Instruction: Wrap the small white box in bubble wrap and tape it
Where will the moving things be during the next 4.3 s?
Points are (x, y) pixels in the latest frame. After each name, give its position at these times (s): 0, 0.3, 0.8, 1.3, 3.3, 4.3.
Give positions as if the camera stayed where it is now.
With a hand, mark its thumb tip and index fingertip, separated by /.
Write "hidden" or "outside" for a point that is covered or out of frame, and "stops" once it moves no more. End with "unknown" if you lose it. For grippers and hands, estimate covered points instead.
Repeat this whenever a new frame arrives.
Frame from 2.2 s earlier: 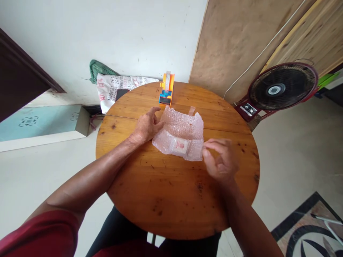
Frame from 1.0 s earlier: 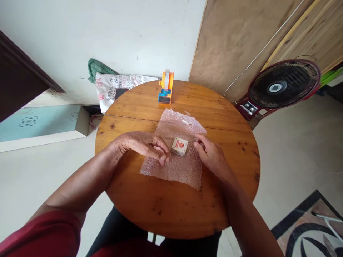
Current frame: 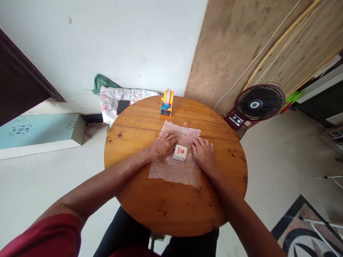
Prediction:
small white box with red logo: (180, 153) (180, 153) (180, 153) (180, 153) hidden (214, 150)
left hand: (175, 146)/(179, 139) (174, 145)/(177, 137) (173, 145)/(175, 135) (181, 138)/(178, 132) unknown
right hand: (193, 144)/(193, 140) (193, 140)/(192, 136) (193, 139)/(192, 132) (193, 139)/(192, 133) (177, 163)/(174, 148) (216, 147)/(213, 143)

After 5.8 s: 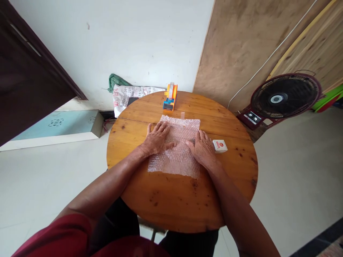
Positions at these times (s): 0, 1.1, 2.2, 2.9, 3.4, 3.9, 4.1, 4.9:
left hand: (175, 143)/(171, 128) (179, 156)/(181, 136) (183, 142)/(179, 126) (180, 138)/(178, 125) (185, 151)/(187, 133) unknown
right hand: (189, 141)/(197, 132) (184, 139)/(187, 129) (186, 139)/(192, 128) (190, 137)/(194, 128) (189, 138)/(193, 128) (189, 137)/(194, 128) (189, 138)/(195, 128) (189, 138)/(191, 128)

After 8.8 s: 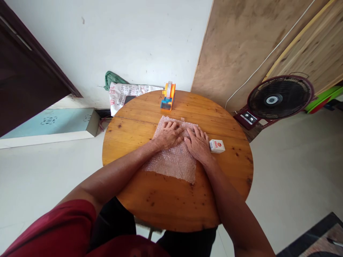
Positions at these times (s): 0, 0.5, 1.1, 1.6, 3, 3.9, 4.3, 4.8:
small white box with red logo: (217, 146) (217, 146) (217, 146) (217, 146) (217, 146) (217, 146) (217, 146) (222, 153)
left hand: (183, 138)/(183, 129) (183, 138)/(181, 131) (183, 138)/(185, 128) (183, 138)/(183, 129) (181, 140)/(180, 127) (183, 165)/(187, 145) stops

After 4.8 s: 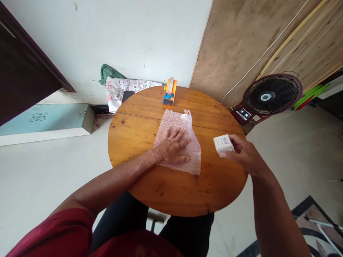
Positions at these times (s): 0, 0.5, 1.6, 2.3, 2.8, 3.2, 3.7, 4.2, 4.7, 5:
small white box with red logo: (224, 145) (178, 139) (180, 140) stops
pink bubble wrap sheet: (178, 142) (175, 140) (178, 139) (177, 144) (178, 138) (176, 140) (173, 137) (176, 131) (178, 131) (179, 131)
left hand: (188, 160)/(190, 141) (187, 157)/(190, 140) (169, 133)/(177, 132) (171, 136)/(179, 132) (182, 142)/(184, 136) (183, 141)/(185, 137) (182, 142)/(185, 138) (179, 132)/(181, 132) (179, 139)/(177, 137) (182, 139)/(177, 137)
right hand: (217, 151)/(217, 142) (176, 142)/(172, 133) (184, 146)/(180, 136) (184, 147)/(180, 137) (186, 145)/(182, 135) (185, 156)/(191, 157) (181, 159)/(180, 165) (188, 143)/(183, 144) (184, 144)/(185, 131) (188, 138)/(185, 136)

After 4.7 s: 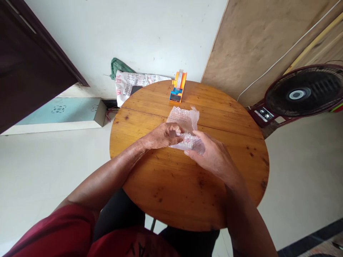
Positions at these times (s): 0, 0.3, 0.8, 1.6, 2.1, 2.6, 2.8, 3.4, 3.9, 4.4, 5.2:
small white box with red logo: (188, 143) (187, 142) (186, 145) (185, 145) (185, 146) (186, 146) (186, 145) (186, 145) (185, 145) (183, 146) (181, 145)
pink bubble wrap sheet: (184, 131) (185, 132) (186, 134) (187, 136) (188, 137) (189, 136) (189, 137) (188, 136) (189, 136) (184, 133) (181, 133)
left hand: (184, 141)/(182, 138) (187, 141)/(182, 139) (188, 144)/(182, 141) (187, 142)/(178, 140) (186, 141)/(178, 139) (186, 141)/(179, 140) (186, 142)/(178, 140) (185, 141)/(178, 139) (188, 142)/(179, 140) (185, 141)/(179, 140) (178, 139)/(175, 132)
right hand: (190, 148)/(192, 132) (195, 141)/(191, 138) (195, 141)/(191, 145) (196, 140)/(192, 146) (196, 140)/(193, 146) (196, 140)/(194, 146) (196, 140)/(194, 146) (197, 140)/(193, 143) (196, 141)/(193, 139) (186, 145)/(184, 147) (187, 148)/(183, 148)

